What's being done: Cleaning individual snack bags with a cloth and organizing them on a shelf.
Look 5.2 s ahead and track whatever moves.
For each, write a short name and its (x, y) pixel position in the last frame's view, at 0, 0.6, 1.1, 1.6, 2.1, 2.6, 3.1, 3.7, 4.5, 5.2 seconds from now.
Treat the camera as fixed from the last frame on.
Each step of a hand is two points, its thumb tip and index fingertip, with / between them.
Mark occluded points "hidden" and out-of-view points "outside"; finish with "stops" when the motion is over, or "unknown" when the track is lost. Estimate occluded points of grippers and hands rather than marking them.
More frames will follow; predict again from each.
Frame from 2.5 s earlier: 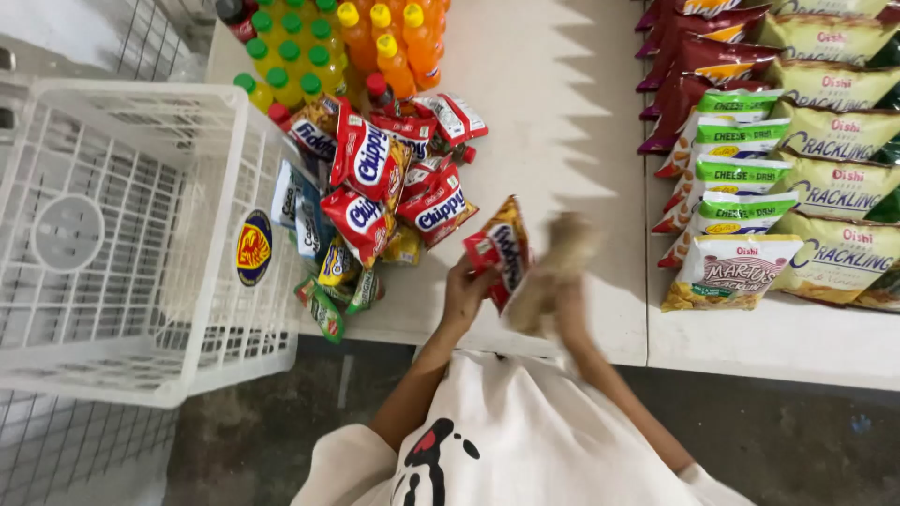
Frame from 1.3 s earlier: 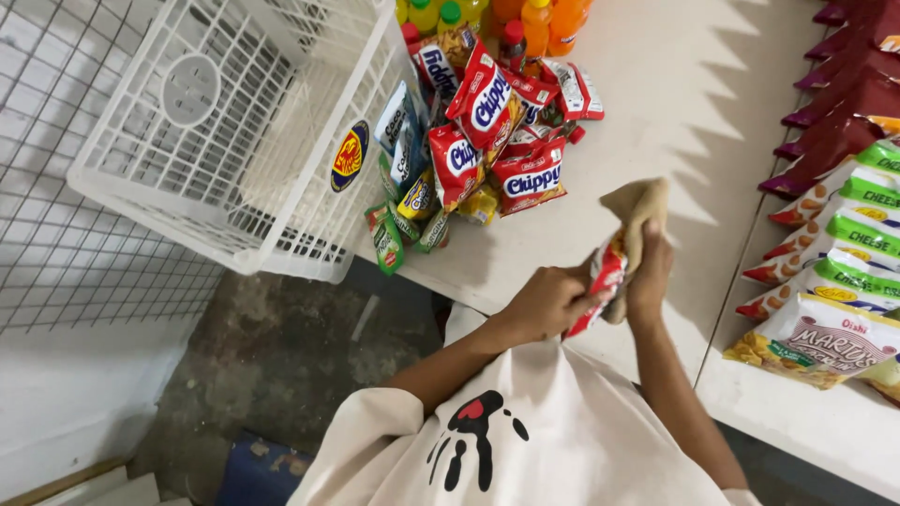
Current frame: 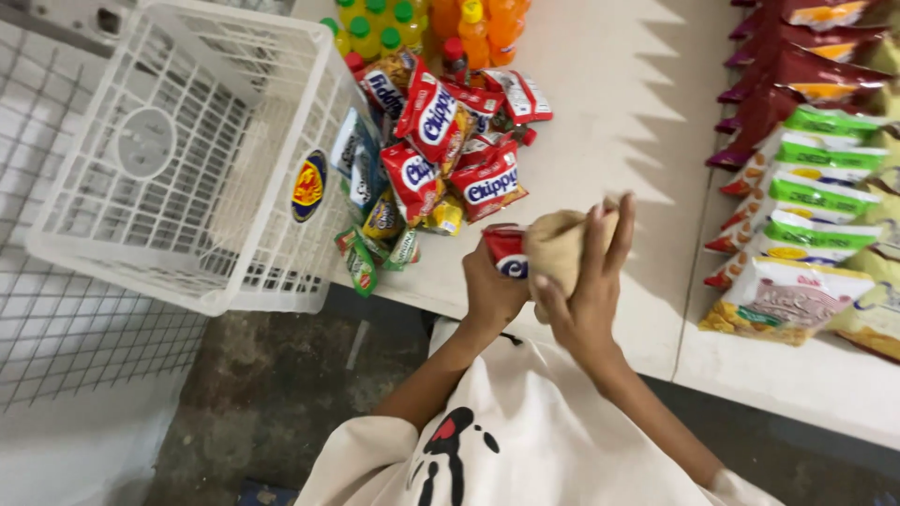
beige cloth: (560, 250) (560, 267) (639, 241) (540, 249) (518, 243) (588, 240) (648, 209) (591, 209) (610, 206) (660, 153)
red Chippy snack bag: (509, 253) (584, 307) (641, 349) (572, 211) (497, 211) (468, 210) (578, 168) outside outside outside
red Chippy snack bag: (517, 96) (517, 96) (517, 96) (517, 96) (517, 96) (517, 96) (517, 96) (517, 96) (517, 96) (573, 134)
left hand: (561, 264)/(523, 243) (563, 288)/(529, 256) (585, 362)/(604, 318) (544, 249)/(525, 220) (516, 234)/(498, 206) (486, 215)/(466, 190) (583, 226)/(564, 187) (656, 17)/outside (606, 94)/(613, 43) (546, 123)/(535, 109)
right hand: (534, 273)/(593, 207) (540, 285)/(582, 224) (623, 250)/(644, 239) (500, 266)/(546, 209) (487, 260)/(576, 229) (587, 245)/(596, 220) (627, 199)/(629, 202) (586, 229)/(613, 204) (599, 223)/(632, 203) (667, 164)/(679, 152)

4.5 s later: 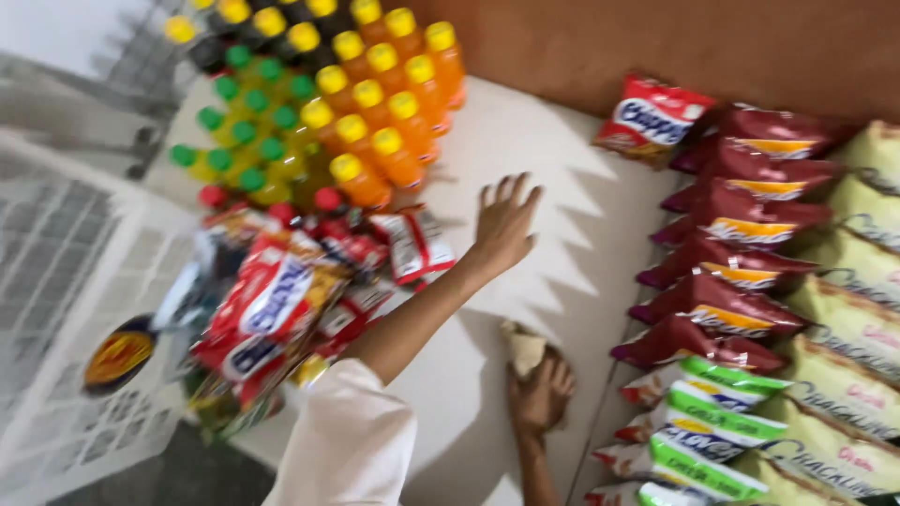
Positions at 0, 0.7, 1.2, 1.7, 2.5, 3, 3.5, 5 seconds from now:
beige cloth: (525, 349) (527, 363) (201, 484) (153, 491) outside (275, 343) (277, 447) (196, 452)
red Chippy snack bag: (413, 245) (426, 319) (244, 387) (222, 403) (144, 473) (251, 453) (236, 429) (214, 401)
left hand: (528, 234)/(536, 187) (399, 308)/(399, 282) (208, 388)/(239, 367) (203, 465)/(190, 420) outside/(145, 471) (233, 456)/(256, 423) (222, 427)/(245, 408) (157, 458)/(221, 435)
right hand: (510, 365)/(547, 351) (526, 386)/(551, 363) outside/(217, 468) outside/(162, 471) outside/(159, 472) (279, 366)/(293, 380) (247, 459)/(317, 394) (204, 467)/(182, 449)

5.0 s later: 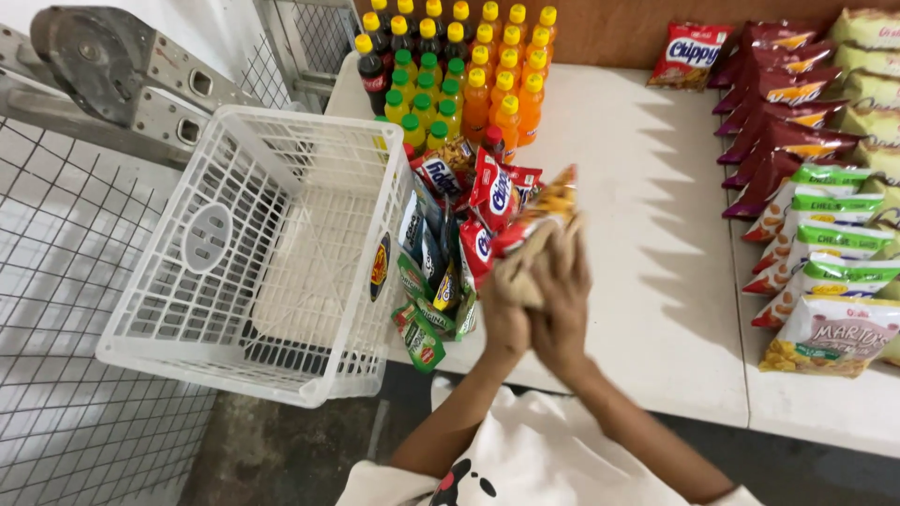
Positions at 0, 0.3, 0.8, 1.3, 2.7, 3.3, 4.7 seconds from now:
beige cloth: (523, 270) (597, 185) (637, 275) (587, 293) (634, 329) (654, 260) (649, 221)
red Chippy snack bag: (540, 218) (555, 270) (566, 246) (515, 277) (637, 246) (684, 93) (708, 78)
left hand: (505, 273)/(532, 259) (525, 284)/(551, 290) (480, 248)/(463, 229) (481, 258)/(506, 252) (607, 252)/(559, 207) (663, 112)/(644, 101) (480, 204)/(453, 207)
right hand: (520, 291)/(524, 259) (593, 196)/(618, 162) (591, 263)/(651, 247) (566, 319)/(571, 304) (640, 301)/(641, 282) (614, 271)/(644, 233) (647, 226)/(649, 226)

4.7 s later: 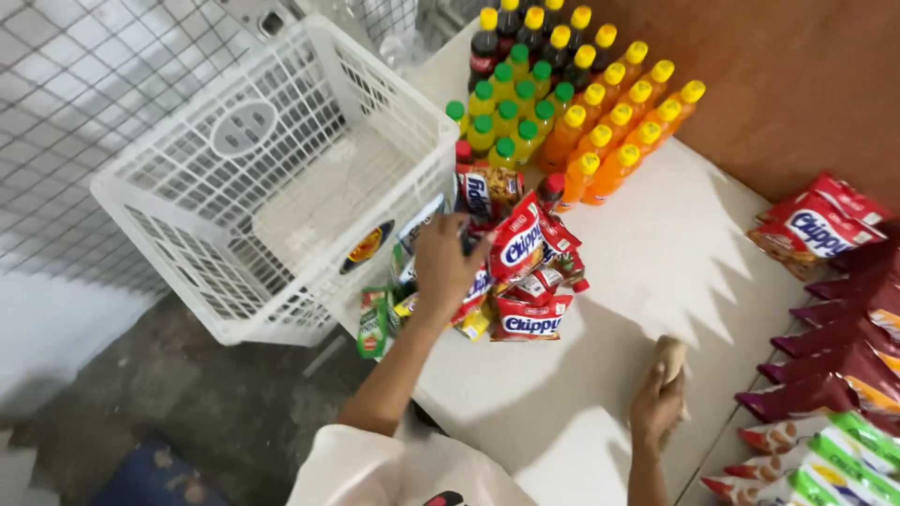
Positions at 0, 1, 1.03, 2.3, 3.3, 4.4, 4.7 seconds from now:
beige cloth: (669, 358) (597, 360) (602, 357) (524, 405) (626, 347) (471, 377) (522, 427)
red Chippy snack bag: (517, 242) (514, 375) (517, 372) (424, 383) (489, 361) (514, 382) (520, 387)
left hand: (491, 237)/(467, 222) (469, 418)/(475, 416) (465, 412)/(471, 410) (408, 443)/(370, 309) (440, 389)/(497, 374) (485, 362)/(495, 341) (527, 373)/(542, 323)
right hand: (662, 363)/(667, 362) (619, 369)/(601, 339) (597, 374)/(598, 348) (545, 372)/(533, 385) (636, 383)/(669, 352) (413, 405)/(471, 368) (557, 423)/(560, 402)

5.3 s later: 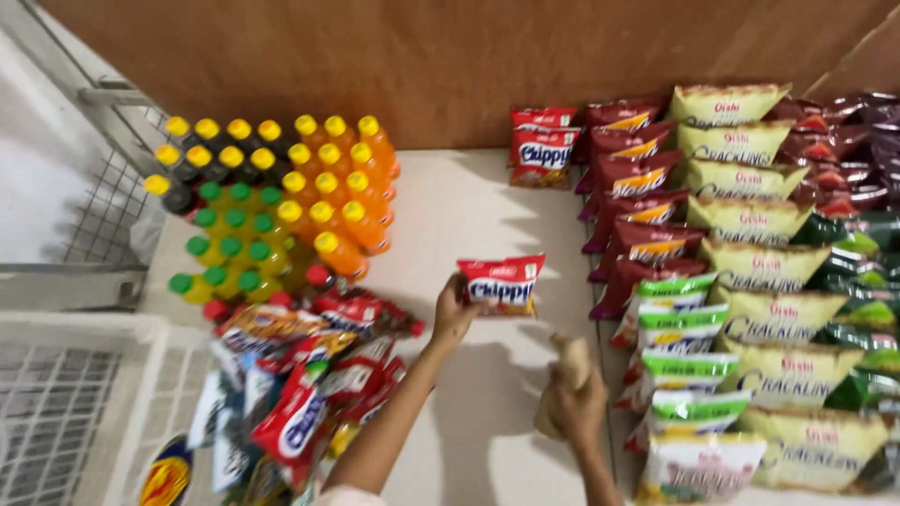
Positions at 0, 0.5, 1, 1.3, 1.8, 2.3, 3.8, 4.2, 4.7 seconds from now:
beige cloth: (564, 379) (539, 373) (552, 371) (542, 368) (537, 388) (432, 469) (362, 487) (393, 404) (434, 457)
red Chippy snack bag: (502, 285) (558, 185) (545, 192) stops
red Chippy snack bag: (380, 394) (380, 394) (380, 394) (380, 394) (396, 385) (421, 420) outside (302, 479) (273, 411)
left hand: (491, 305)/(477, 278) (547, 201)/(523, 180) (556, 208)/(524, 195) (420, 335)/(408, 312) (378, 396)/(370, 384) (412, 478)/(429, 454) outside/(291, 483) outside/(261, 488) (218, 456)/(243, 362)
right hand: (554, 369)/(571, 360) (528, 395)/(546, 353) (534, 384)/(550, 343) (529, 375)/(545, 345) (533, 391)/(532, 390) (414, 463)/(475, 408) (320, 472)/(345, 377) (379, 377)/(384, 375) (452, 451)/(451, 439)

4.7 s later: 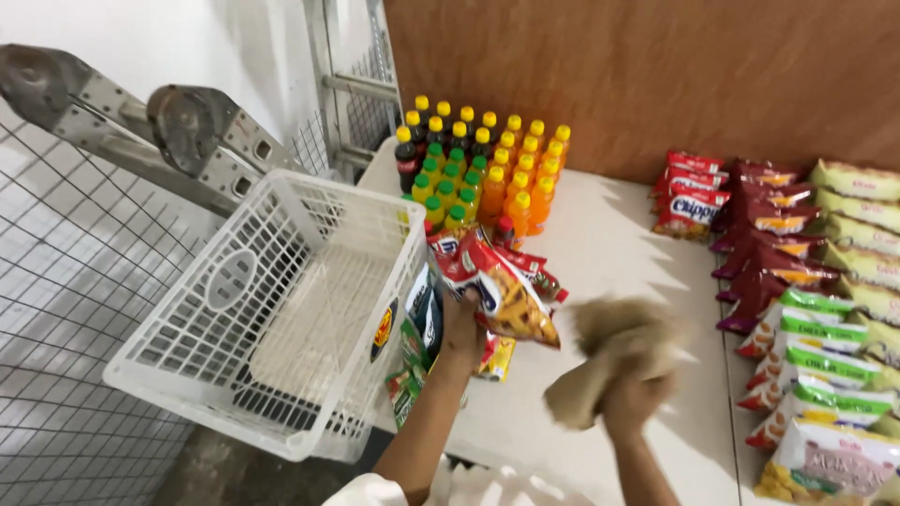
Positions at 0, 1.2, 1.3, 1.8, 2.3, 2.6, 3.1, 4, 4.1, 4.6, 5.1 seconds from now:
beige cloth: (613, 351) (547, 351) (542, 345) (552, 361) (562, 379) (570, 357) (583, 406) (680, 391) (679, 389) (646, 373) (568, 390)
red Chippy snack bag: (499, 288) (498, 316) (499, 312) (490, 315) (507, 344) (523, 390) (550, 325) (663, 249) (666, 246) (677, 244) (677, 244)
red Chippy snack bag: (480, 333) (480, 333) (480, 333) (480, 333) (480, 333) (480, 333) (480, 333) (480, 333) (480, 333) (480, 333) (498, 339)
left hand: (474, 297)/(469, 257) (523, 315)/(483, 291) (528, 312)/(488, 291) (508, 308)/(474, 289) (487, 328)/(486, 314) (491, 321)/(509, 329) (552, 314)/(517, 290) (652, 258)/(638, 237) (654, 258)/(639, 227) (582, 310)/(574, 288) (487, 339)/(481, 340)
right hand: (634, 345)/(630, 341) (557, 314)/(536, 313) (537, 333)/(539, 314) (559, 328)/(556, 310) (532, 384)/(550, 336) (579, 316)/(584, 264) (589, 379)/(587, 377) (682, 375)/(676, 373) (682, 373)/(675, 376) (646, 355)/(638, 353) (577, 372)/(566, 374)

